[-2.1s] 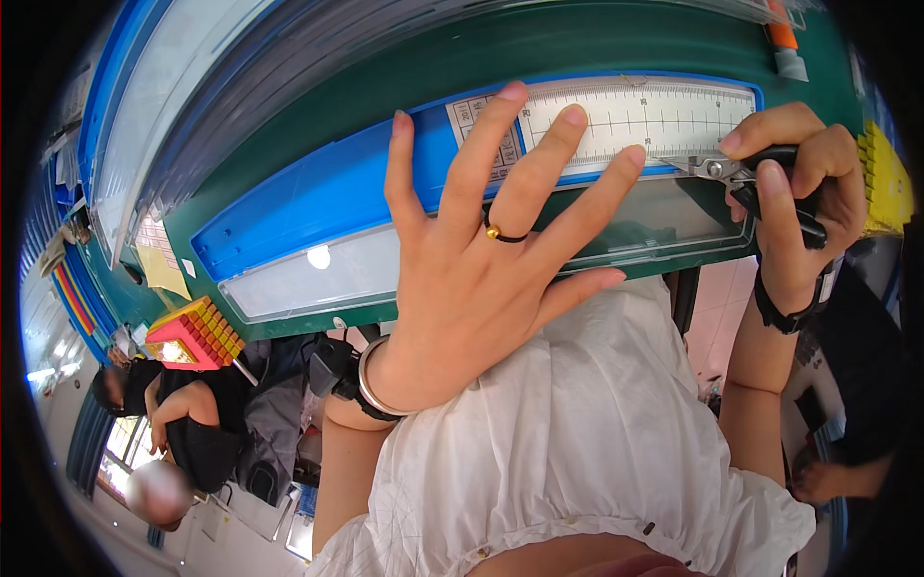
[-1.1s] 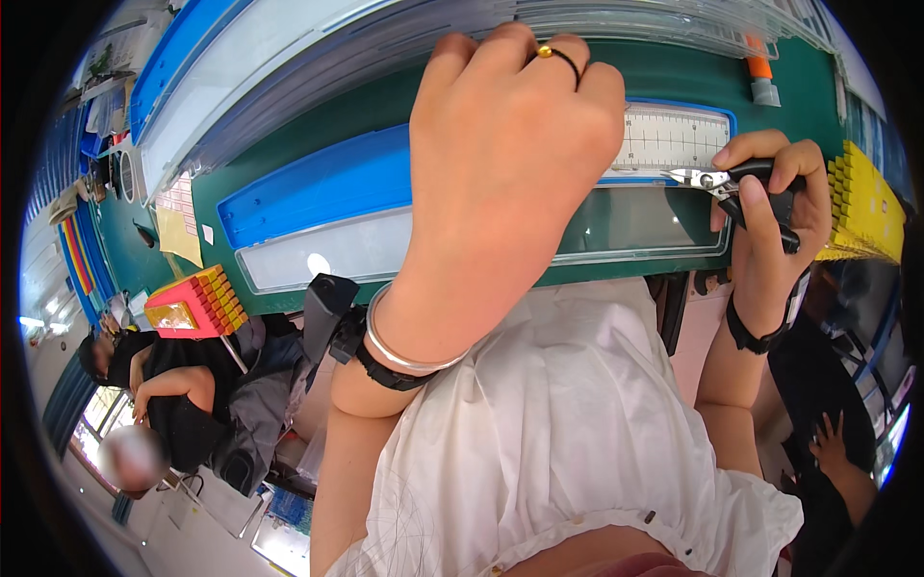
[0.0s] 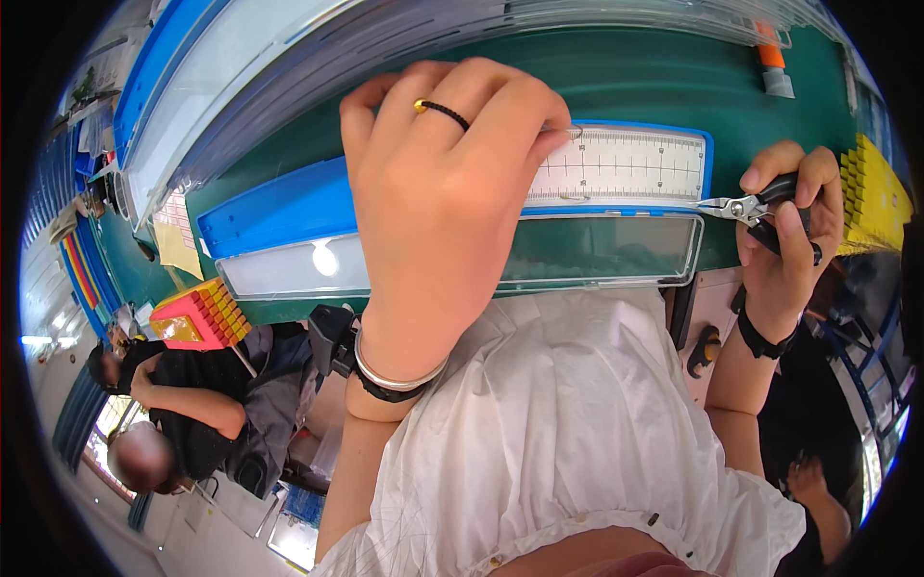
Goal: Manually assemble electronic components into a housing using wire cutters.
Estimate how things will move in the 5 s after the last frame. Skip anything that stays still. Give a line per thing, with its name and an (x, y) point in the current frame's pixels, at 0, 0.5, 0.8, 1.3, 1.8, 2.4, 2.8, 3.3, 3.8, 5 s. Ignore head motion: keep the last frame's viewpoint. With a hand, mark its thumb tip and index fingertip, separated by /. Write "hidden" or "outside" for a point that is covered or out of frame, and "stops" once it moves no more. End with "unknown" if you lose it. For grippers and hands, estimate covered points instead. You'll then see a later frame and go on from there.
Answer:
black-handled wire cutters: (762, 213) (764, 222) (737, 226) (734, 229) (740, 216) (743, 218) (748, 218) (740, 220) (761, 231) (868, 247)
left hand: (537, 135)/(532, 119) (553, 150)/(559, 138) (599, 209)/(612, 193) (600, 212)/(615, 189) (606, 308)/(627, 210) (620, 303)/(628, 208) (621, 298)/(635, 209) (614, 297)/(630, 212) (612, 293)/(617, 202) (368, 275)/(323, 220)
right hand: (785, 206)/(801, 194) (792, 219)/(804, 199) (755, 280)/(789, 219) (730, 275)/(773, 227) (752, 235)/(782, 215) (757, 210)/(784, 225) (766, 208)/(791, 226) (759, 203)/(786, 224) (756, 212)/(784, 234) (872, 234)/(877, 231)

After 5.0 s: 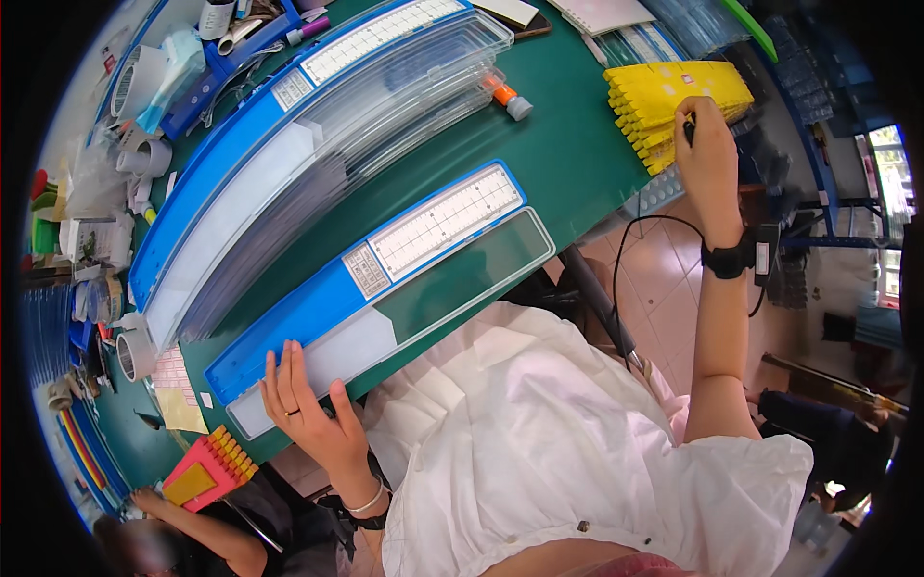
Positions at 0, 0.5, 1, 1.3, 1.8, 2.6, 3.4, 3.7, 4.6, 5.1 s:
black-handled wire cutters: (690, 131) (743, 172) (843, 295) (582, 292) (461, 355) (440, 361) (437, 359) (435, 356) (459, 271) (518, 156)
left hand: (332, 378)/(290, 346) (652, 386)/(679, 261) (327, 426)/(323, 426) (240, 391)/(232, 384) (213, 395)/(210, 393) (214, 391)/(192, 415) (216, 389)/(196, 409) (213, 389)/(201, 409) (287, 351)/(253, 348) (405, 258)/(374, 234)

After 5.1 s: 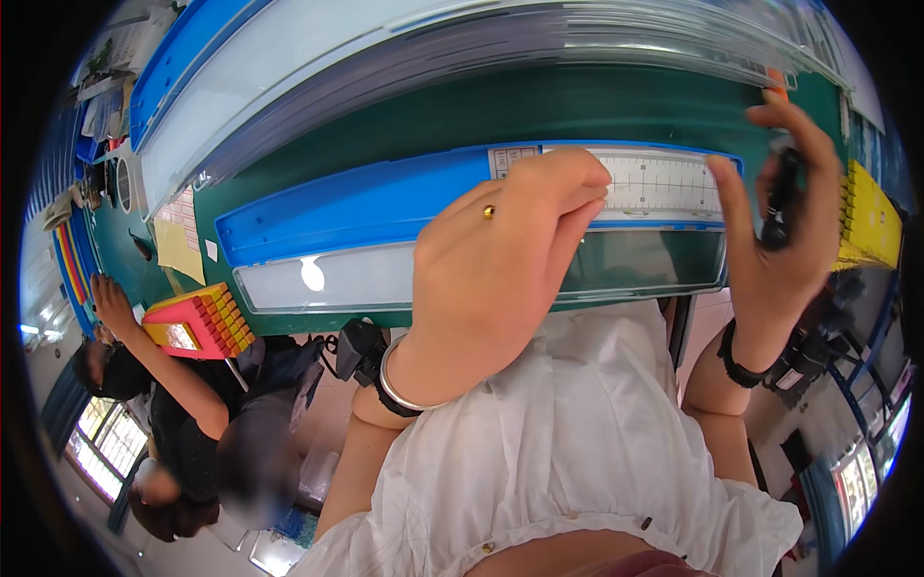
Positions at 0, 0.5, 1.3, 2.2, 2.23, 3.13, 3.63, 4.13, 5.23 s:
black-handled wire cutters: (781, 199) (780, 266) (719, 227) stops
left hand: (582, 203)/(575, 161) (598, 208)/(598, 170) (590, 213)/(588, 190) (600, 314)/(611, 218) (602, 313)/(613, 219) (606, 302)/(607, 220) (596, 295)/(601, 216) (595, 293)/(610, 220) (587, 288)/(601, 220)
right hand: (745, 155)/(779, 126) (781, 315)/(841, 234) (712, 260)/(764, 216) (733, 217)/(764, 222) (733, 215)/(764, 221) (730, 220)/(765, 228) (725, 214)/(762, 223) stops

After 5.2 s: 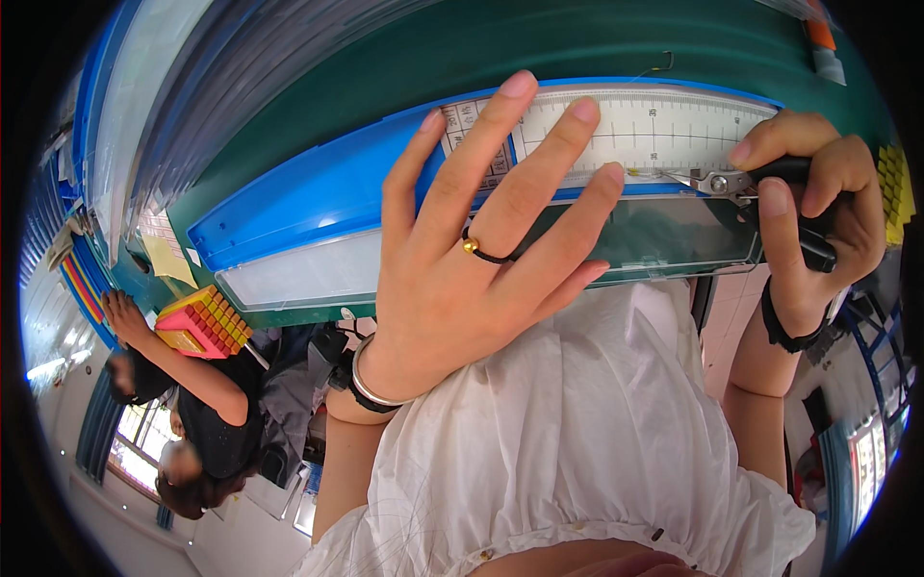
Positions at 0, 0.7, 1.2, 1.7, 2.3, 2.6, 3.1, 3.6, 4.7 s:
black-handled wire cutters: (751, 190) (802, 233) (821, 231) (820, 221) (817, 214) (817, 214) (813, 213) (812, 195) (806, 199)
small metal hook with line: (666, 62) (658, 62) (670, 87) (739, 196) (731, 191) (730, 190) (732, 192) (718, 174) (704, 175)
left hand: (587, 263)/(600, 181) (571, 104)/(571, 91) (637, 130)/(640, 123) (697, 196)/(706, 195) (681, 184)/(701, 191) (680, 185)/(696, 212) (682, 194)/(695, 219) (663, 290)/(697, 176) (664, 283)/(677, 179)
right hand: (767, 175)/(809, 198) (809, 240)/(848, 243) (837, 238)/(861, 236) (843, 227)/(858, 218) (842, 216)/(857, 211) (841, 213)/(858, 210) (843, 213)/(853, 211) (832, 188)/(852, 200) (822, 182)/(849, 203)

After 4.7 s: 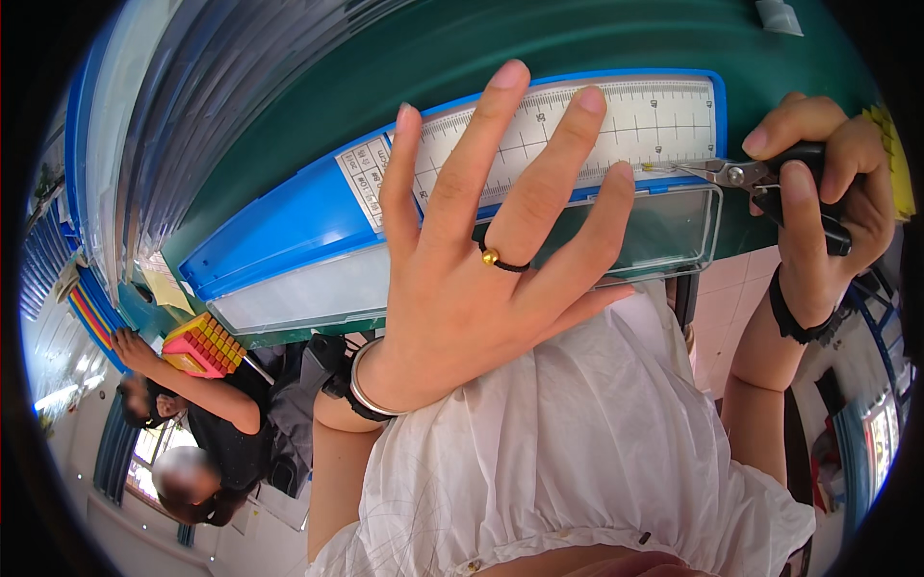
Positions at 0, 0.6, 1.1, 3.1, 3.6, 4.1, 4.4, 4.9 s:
black-handled wire cutters: (770, 182) (899, 371) (900, 240) hidden hidden hidden (666, 546) (569, 528)
left hand: (615, 289)/(611, 178) (591, 281)/(591, 179) (593, 269)/(604, 175) (635, 455)/(652, 444) (666, 401)/(697, 397) (433, 365)/(417, 398) (221, 306)/(209, 309) (205, 296)/(193, 303)

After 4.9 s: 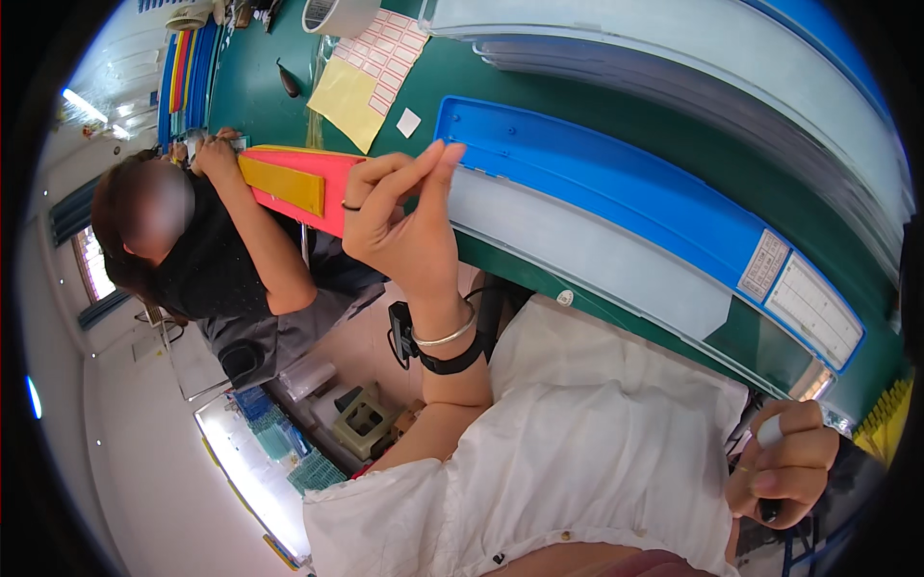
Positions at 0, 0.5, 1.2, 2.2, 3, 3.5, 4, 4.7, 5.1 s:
black-handled wire cutters: (770, 508) (770, 496) (771, 493) (776, 488) (826, 410) (833, 365) (868, 355) (859, 364) (849, 363)
left hand: (445, 151)/(428, 143) (434, 145)/(421, 136) (428, 140)/(393, 130) (437, 137)/(406, 138) (606, 171)/(611, 165) (732, 258)/(755, 239) (781, 294)/(818, 259) (791, 303)/(816, 281) (793, 316)/(827, 269)
right hand: (740, 458)/(754, 483) (742, 435)/(753, 467) (736, 444)/(755, 469) (736, 447)/(764, 464) (811, 368)/(822, 358) (827, 320)/(837, 319) (865, 315)/(874, 311) (871, 385)/(880, 365) (864, 371)/(866, 373)

